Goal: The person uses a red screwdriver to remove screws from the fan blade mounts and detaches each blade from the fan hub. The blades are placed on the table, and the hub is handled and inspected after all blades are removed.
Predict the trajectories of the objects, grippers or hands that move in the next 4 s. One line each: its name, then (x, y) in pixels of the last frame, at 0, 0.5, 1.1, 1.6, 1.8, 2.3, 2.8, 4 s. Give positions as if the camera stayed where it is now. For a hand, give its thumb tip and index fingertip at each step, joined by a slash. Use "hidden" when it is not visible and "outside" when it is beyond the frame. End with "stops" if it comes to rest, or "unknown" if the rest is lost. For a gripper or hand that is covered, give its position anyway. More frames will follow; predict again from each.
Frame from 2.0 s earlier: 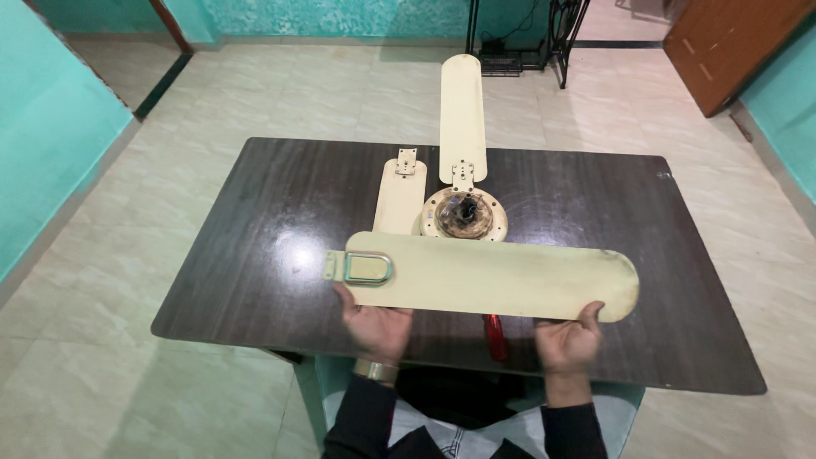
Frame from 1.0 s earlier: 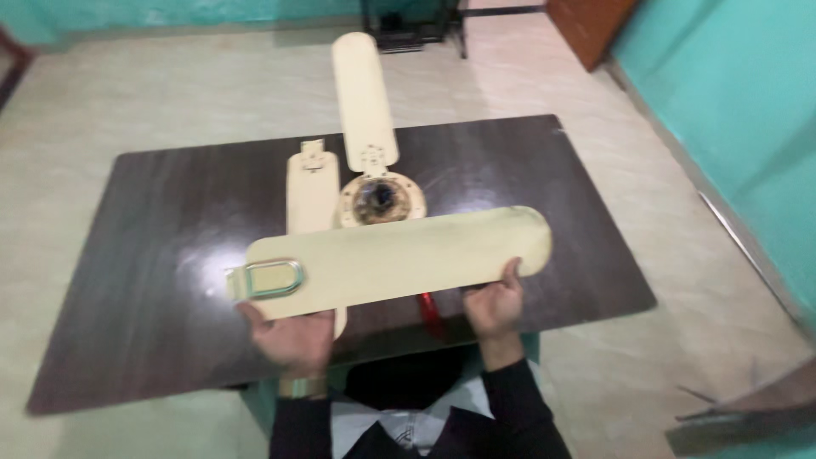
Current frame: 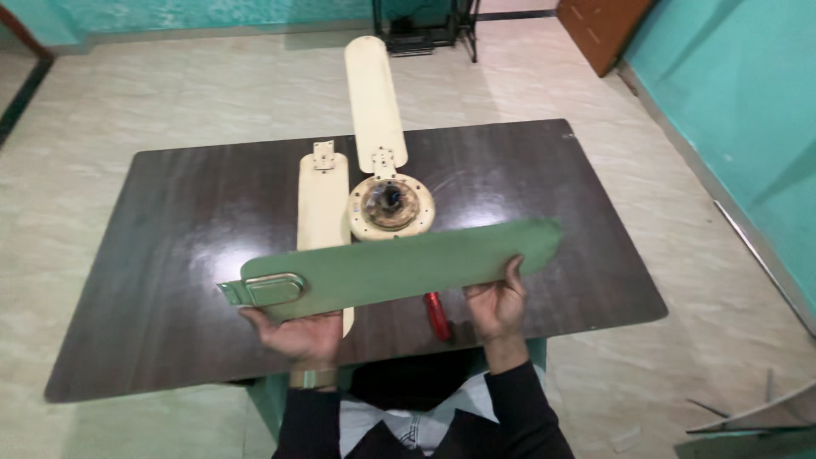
cream fan blade: (399, 268) (410, 312) (409, 296) (351, 257) (344, 260) (310, 282) (294, 240) (262, 245)
left hand: (238, 316)/(269, 270) (240, 294)/(281, 288) (269, 295)/(290, 275) (317, 275)/(320, 254) (319, 274)/(305, 254) (298, 264)/(311, 232) (310, 341)/(308, 326) (275, 328)/(225, 311)
right hand: (521, 258)/(500, 244) (505, 256)/(505, 252) (503, 263)/(495, 270) (455, 293)/(443, 276) (429, 313)/(414, 304) (384, 381)/(357, 345) (320, 341)/(324, 304) (328, 348)/(331, 320)

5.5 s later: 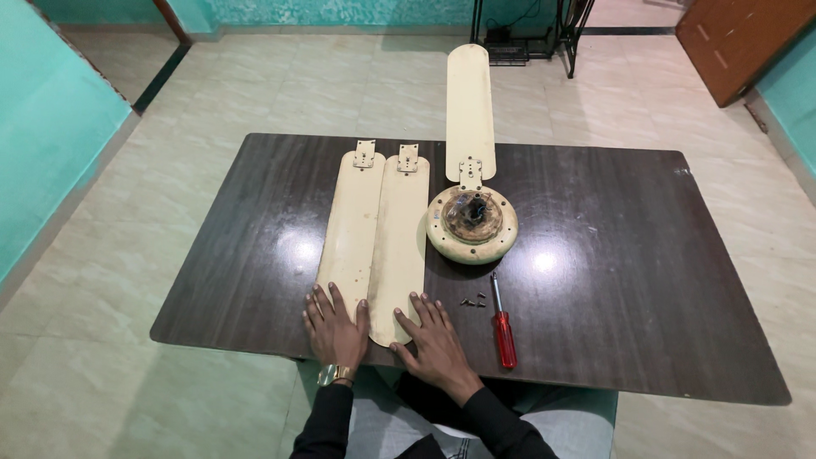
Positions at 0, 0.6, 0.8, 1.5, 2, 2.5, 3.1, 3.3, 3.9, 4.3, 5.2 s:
fan hub with one attached blade: (472, 222) (472, 222) (472, 222) (472, 222) (472, 222) (476, 220) (487, 248) (488, 258) (491, 266) stops
red screwdriver: (501, 324) (501, 324) (501, 324) (502, 314) (518, 319) (532, 317) (542, 315) (543, 316) (546, 317) (546, 315) (587, 220)
left hand: (363, 303)/(329, 283) (363, 301)/(328, 283) (363, 302)/(327, 284) (366, 301)/(329, 284) (455, 252)/(421, 235) (464, 243)/(427, 221) (478, 272)/(439, 246) (478, 281)/(439, 255) (480, 291)/(441, 265) (480, 292)/(441, 265) (482, 298)/(449, 269)
right hand: (392, 345)/(399, 310) (393, 346)/(399, 311) (394, 347)/(399, 310) (480, 333)/(500, 313) (518, 335)/(531, 315) (529, 334)/(540, 317) (538, 330)/(551, 315) (539, 331)/(552, 316) (540, 330)/(555, 315) (540, 325)/(554, 311) (600, 218)/(654, 203)

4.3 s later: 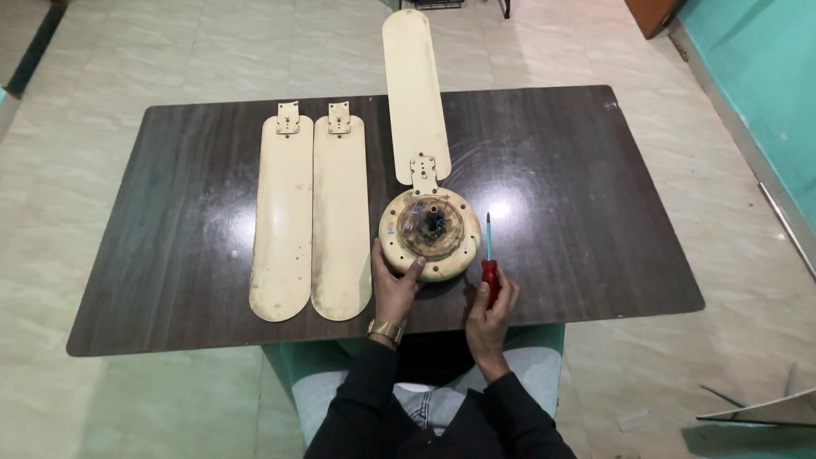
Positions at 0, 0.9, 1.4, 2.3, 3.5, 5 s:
red screwdriver: (490, 270) (517, 174) (453, 151) (445, 152) stops
right hand: (484, 285)/(496, 267) (529, 174)/(579, 153) (452, 145)/(468, 121) (445, 139)/(451, 121) (457, 143)/(439, 122) (433, 145)/(432, 116)

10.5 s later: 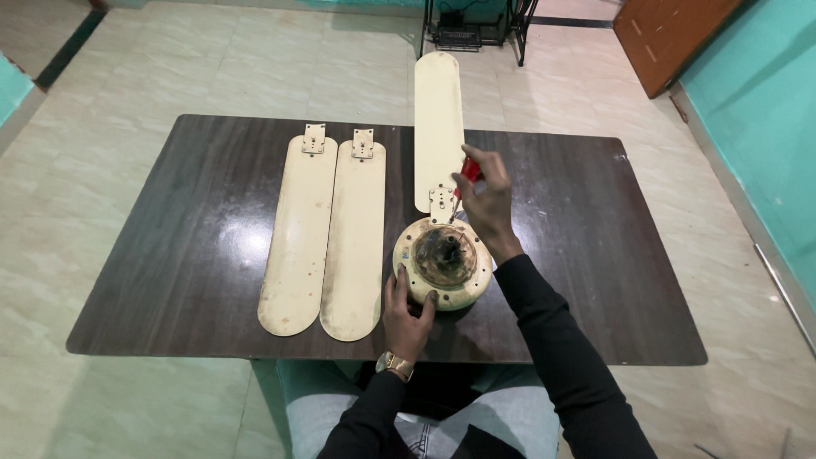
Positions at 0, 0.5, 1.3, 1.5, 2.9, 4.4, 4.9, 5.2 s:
red screwdriver: (464, 184) (465, 183) (509, 225) (542, 259) hidden (512, 298) stops
small metal screw: hidden hidden (448, 223) (448, 223) (439, 222) (469, 288) (471, 274) (473, 266)
right hand: (453, 177)/(463, 149) (454, 176)/(471, 138) (521, 221)/(536, 202) (564, 255)/(585, 250) (436, 224)/(442, 215) (486, 290)/(471, 284) (480, 281)/(475, 266) (484, 271)/(478, 257)

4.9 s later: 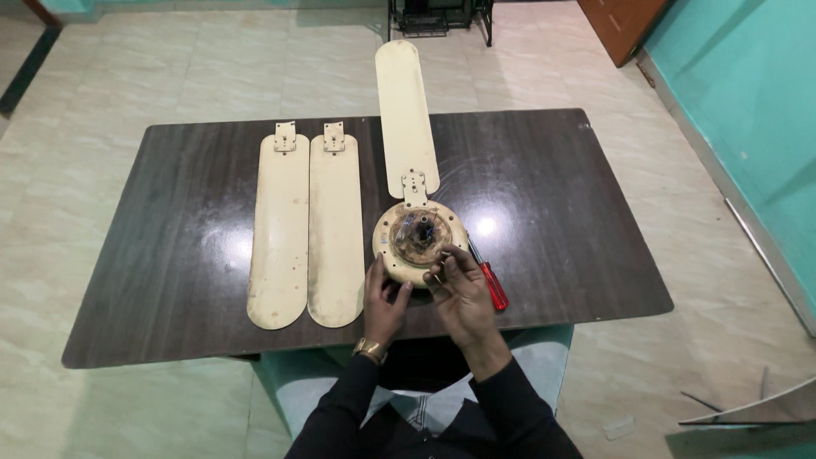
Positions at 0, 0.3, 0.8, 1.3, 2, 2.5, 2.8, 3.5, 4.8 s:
small metal screw: (442, 255) (443, 247) (426, 233) (422, 234) (420, 230) (420, 226) (417, 230) hidden hidden
left hand: (408, 283)/(380, 253) (410, 287)/(381, 253) (411, 262)/(412, 241) (415, 241)/(421, 238) (414, 237)/(418, 229) (414, 234)/(418, 222) (411, 233)/(414, 228) (381, 271)/(383, 267) (394, 280)/(392, 263)
right hand: (452, 261)/(446, 248) (455, 251)/(448, 238) (437, 243)/(432, 229) (428, 246)/(426, 232) (428, 241)/(424, 229) (425, 238)/(420, 230) (422, 237)/(415, 231) (440, 271)/(441, 265) (451, 263)/(458, 253)

